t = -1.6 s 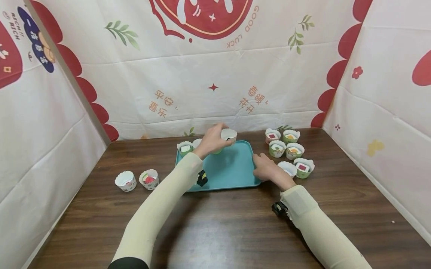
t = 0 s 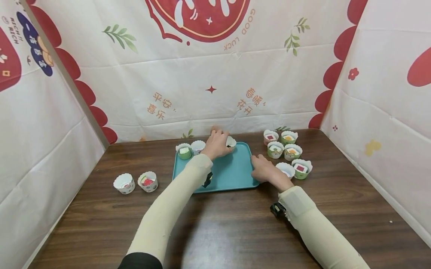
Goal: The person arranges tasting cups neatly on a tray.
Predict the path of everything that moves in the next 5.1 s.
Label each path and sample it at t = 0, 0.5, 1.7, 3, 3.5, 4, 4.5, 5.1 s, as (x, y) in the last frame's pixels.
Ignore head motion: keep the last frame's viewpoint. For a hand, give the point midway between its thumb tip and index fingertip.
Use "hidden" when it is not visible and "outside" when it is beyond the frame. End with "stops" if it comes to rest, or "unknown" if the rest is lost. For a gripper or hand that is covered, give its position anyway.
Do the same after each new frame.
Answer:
left hand: (238, 141) (237, 143) (211, 139) (157, 151) (159, 164) (162, 172) (162, 176) (163, 177)

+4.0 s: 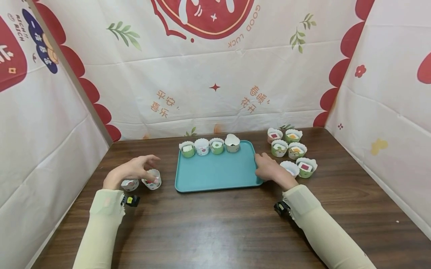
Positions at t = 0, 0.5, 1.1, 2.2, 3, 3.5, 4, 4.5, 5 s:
white paper cup with watermelon piece: (152, 179) (152, 180) (154, 177) (160, 164) (172, 156) (187, 157) stops
left hand: (166, 170) (165, 174) (167, 175) (170, 161) (181, 152) (195, 154) stops

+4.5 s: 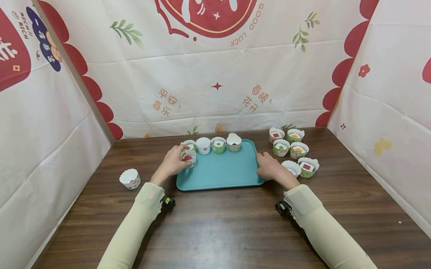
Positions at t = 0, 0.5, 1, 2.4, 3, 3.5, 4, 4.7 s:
white scalloped paper cup: (130, 179) (130, 179) (130, 179) (130, 179) (130, 177) (132, 175) (138, 165) (143, 156)
left hand: (197, 155) (197, 155) (185, 152) (151, 159) (144, 171) (143, 171) (149, 159) (154, 151)

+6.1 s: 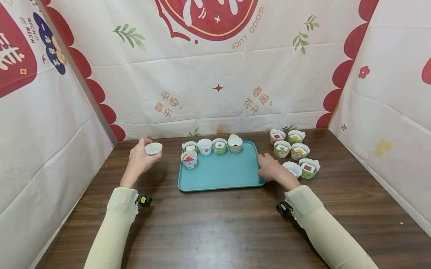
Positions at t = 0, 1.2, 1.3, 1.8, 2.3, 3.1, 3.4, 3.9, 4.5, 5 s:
white scalloped paper cup: (154, 151) (169, 147) (169, 146) (177, 141) (185, 138) (204, 146) (204, 148) (205, 149) (207, 151) (207, 153)
left hand: (162, 148) (178, 143) (179, 142) (186, 137) (194, 134) (213, 139) (214, 142) (215, 145) (217, 150) (217, 151)

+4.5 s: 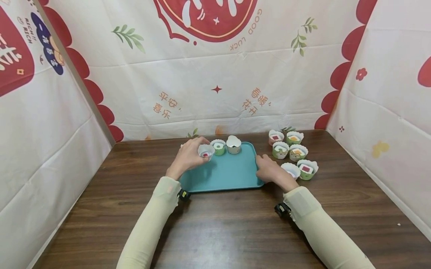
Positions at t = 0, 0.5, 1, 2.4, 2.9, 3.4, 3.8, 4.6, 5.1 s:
left hand: (216, 151) (215, 152) (215, 154) (213, 155) (203, 148) (184, 162) (186, 166) stops
right hand: (264, 163) (264, 162) (263, 163) (263, 162) (264, 162) (263, 162) (261, 160) (279, 146) (302, 140)

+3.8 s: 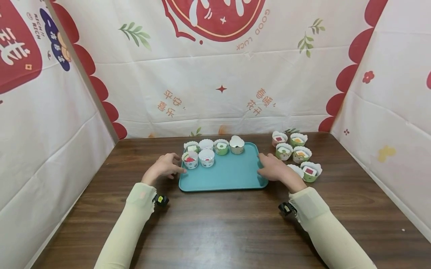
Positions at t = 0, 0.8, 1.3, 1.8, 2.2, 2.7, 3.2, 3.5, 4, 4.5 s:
right hand: (265, 161) (283, 147) (307, 142) (322, 156) (325, 163) (320, 169) (319, 172) stops

